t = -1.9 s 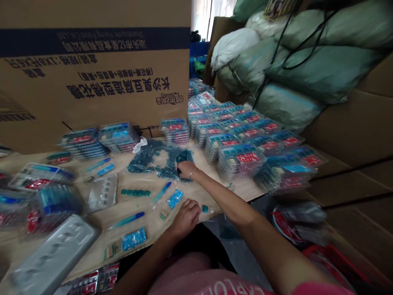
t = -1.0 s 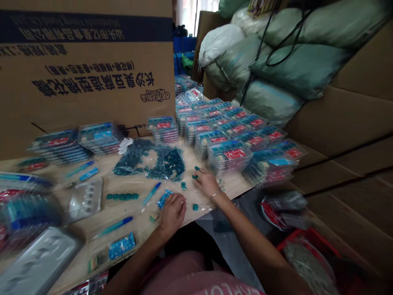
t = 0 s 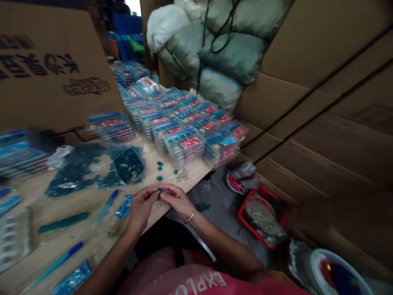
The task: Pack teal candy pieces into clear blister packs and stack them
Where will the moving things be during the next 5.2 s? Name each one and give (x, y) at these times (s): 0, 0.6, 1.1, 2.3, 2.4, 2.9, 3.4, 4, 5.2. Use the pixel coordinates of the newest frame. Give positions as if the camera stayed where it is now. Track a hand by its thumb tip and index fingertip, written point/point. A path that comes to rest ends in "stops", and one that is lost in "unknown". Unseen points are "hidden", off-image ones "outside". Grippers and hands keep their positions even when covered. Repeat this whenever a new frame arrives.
teal square piece: (160, 178) (160, 178) (160, 178) (179, 194) (175, 197) (172, 196) stops
teal square piece: (176, 172) (176, 172) (176, 172) (176, 172) (176, 172) (170, 182) (163, 196) (160, 205) (158, 204)
teal square piece: (160, 193) (216, 199) hidden hidden hidden hidden hidden hidden hidden
teal square piece: (160, 169) (160, 169) (160, 169) (160, 169) (160, 169) (160, 169) (160, 169) (160, 169) (157, 178)
left hand: (162, 192)/(160, 191) (172, 208)/(169, 200) (146, 210)/(146, 207) (160, 203)/(160, 198) (160, 202)/(160, 198) (158, 204)/(160, 198) (162, 200)/(162, 196) (158, 208)/(161, 203) (159, 205)/(161, 203)
right hand: (161, 196)/(160, 188) (213, 192)/(211, 191) unknown

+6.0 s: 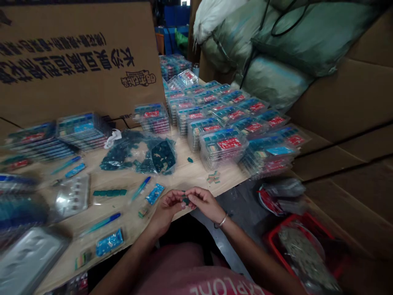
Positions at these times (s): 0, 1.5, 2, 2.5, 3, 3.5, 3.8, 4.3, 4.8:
teal square piece: (186, 200) (217, 191) hidden hidden hidden hidden hidden hidden hidden
teal square piece: (190, 160) (190, 160) (190, 160) (190, 160) (185, 174) (178, 193) (178, 200) (176, 208) (177, 216)
left hand: (187, 204)/(184, 196) (177, 205)/(179, 207) (179, 206)/(180, 204) (178, 205)/(180, 205) (177, 206)/(180, 202) (178, 195)/(176, 192) (177, 204)/(180, 198) (178, 213)/(179, 207) (179, 215)/(178, 212)
right hand: (187, 198)/(186, 198) (218, 194)/(218, 192) (246, 206)/(246, 204) (229, 204)/(233, 206) (187, 167)/(181, 164) (179, 191)/(176, 188) (178, 196)/(176, 194) (179, 209)/(178, 212) (176, 216)/(179, 217)

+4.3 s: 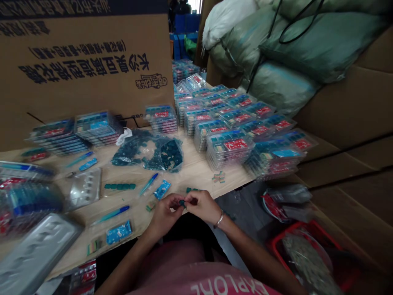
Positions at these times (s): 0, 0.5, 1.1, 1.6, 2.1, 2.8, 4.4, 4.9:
teal square piece: (182, 203) (183, 210) (191, 210) (208, 191) stops
teal square piece: hidden hidden hidden hidden hidden (180, 177) (179, 194) (179, 194)
left hand: (185, 207)/(186, 201) (187, 208)/(185, 206) (195, 218)/(195, 206) (187, 204)/(192, 207) (172, 160)/(175, 158) (180, 177)/(178, 174) (14, 233)/(14, 233) (12, 231)/(11, 234)
right hand: (185, 204)/(185, 206) (183, 209)/(186, 211) (193, 211)/(197, 211) (212, 195)/(209, 195) (209, 191)/(207, 187) (191, 176)/(188, 173) (197, 221)/(192, 211) (199, 213)/(192, 209)

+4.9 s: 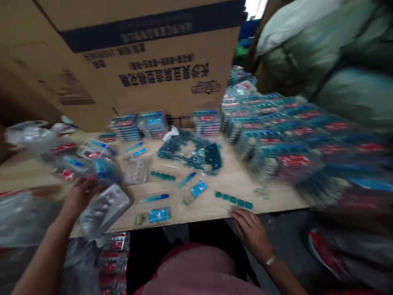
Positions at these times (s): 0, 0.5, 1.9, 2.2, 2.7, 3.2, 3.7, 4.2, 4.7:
clear blister tray with a row of square pockets: (232, 206) (237, 210) (243, 239) (284, 227) (290, 221) (224, 225) (208, 217) (201, 207) (201, 207)
teal square piece: (233, 200) (238, 205) (244, 232) (290, 219) (297, 214) (224, 217) (208, 211) (199, 202) (199, 202)
teal square piece: (241, 203) (247, 208) (269, 239) (318, 228) (339, 225) (262, 221) (228, 206) (212, 172) (212, 172)
teal square piece: (226, 197) (230, 202) (233, 229) (276, 212) (285, 206) (216, 218) (200, 211) (194, 207) (194, 207)
teal square piece: (249, 206) (255, 211) (280, 241) (332, 235) (348, 231) (266, 220) (233, 206) (214, 174) (214, 174)
teal square piece: (219, 194) (224, 200) (226, 228) (268, 207) (277, 201) (209, 219) (198, 215) (189, 211) (189, 211)
small beige square piece: hidden hidden (225, 189) (220, 188) (209, 186) (199, 183) (197, 206) (192, 196) (193, 191)
left hand: (101, 185)/(99, 187) (109, 185)/(112, 186) (212, 219)/(224, 215) (220, 188)/(223, 192) (217, 185)/(223, 187) (197, 185)/(191, 180) (200, 213)/(200, 207) (192, 198)/(193, 195) (192, 193)/(193, 190)
right hand: (239, 221)/(230, 214) (245, 220)/(237, 217) (259, 261)/(249, 254) (296, 240)/(289, 235) (299, 232)/(292, 228) (231, 234)/(228, 234) (213, 225)/(215, 229) (223, 190)/(222, 193) (226, 183)/(224, 185)

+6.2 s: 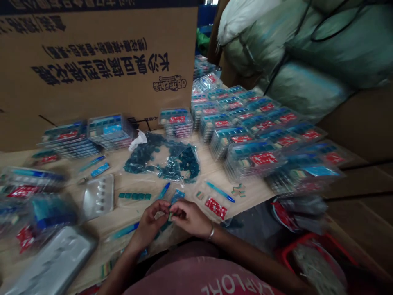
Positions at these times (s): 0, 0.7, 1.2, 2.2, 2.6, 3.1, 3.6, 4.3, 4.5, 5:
clear blister tray with a row of square pockets: (165, 229) (165, 229) (165, 229) (174, 224) (168, 231) (233, 233) (226, 226) (217, 205) (213, 204) (227, 225)
clear blister tray with blue pen and red packet: (216, 202) (219, 198) (216, 199) (217, 200) (216, 201) (219, 203) (225, 209) (216, 206) (212, 204) (225, 225)
teal square piece: hidden hidden hidden (171, 219) (165, 228) (231, 224) (223, 220) (213, 197) (210, 197) (220, 217)
teal square piece: (185, 215) (185, 215) (185, 215) (178, 217) (174, 229) (256, 237) (271, 251) (242, 208) (238, 207) (276, 248)
teal square piece: hidden hidden hidden (165, 226) (158, 235) (221, 224) (213, 219) (207, 194) (203, 194) (212, 216)
teal square piece: (189, 208) (189, 208) (189, 208) (184, 210) (200, 217) (228, 229) (272, 247) (244, 209) hidden hidden
left hand: (169, 213)/(170, 206) (173, 214)/(174, 208) (173, 213)/(173, 208) (171, 238)/(163, 211) (165, 241)/(162, 219) (209, 212)/(207, 199) (208, 220)/(215, 209) (203, 191)/(202, 187) (208, 218)/(209, 208) (212, 235)/(215, 232)
right hand: (175, 219)/(172, 215) (204, 192)/(201, 194) (230, 189)/(227, 191) (203, 194)/(201, 197) (180, 225)/(168, 215) (257, 231)/(247, 217) (247, 232)/(238, 216) (219, 222)/(221, 201) (217, 219)/(216, 204) (230, 234)/(223, 221)

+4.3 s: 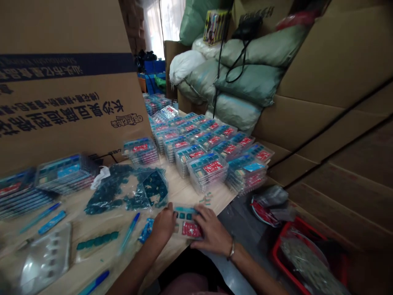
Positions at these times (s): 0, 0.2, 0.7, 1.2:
clear blister tray with a row of square pockets: (186, 222) (183, 222) (193, 239) (251, 170)
clear blister tray with blue pen and red packet: (186, 224) (183, 224) (193, 241) (251, 172)
teal square piece: (182, 216) (180, 216) (188, 233) hidden
teal square piece: (189, 216) (187, 217) (195, 232) hidden
teal square piece: (176, 215) (173, 216) (179, 235) hidden
left hand: (173, 213)/(173, 209) (182, 240)/(182, 228) (183, 257)/(187, 252) (153, 262)/(153, 252)
right hand: (191, 240)/(191, 217) (191, 238)/(188, 222) (200, 250)/(193, 237) (254, 175)/(248, 165)

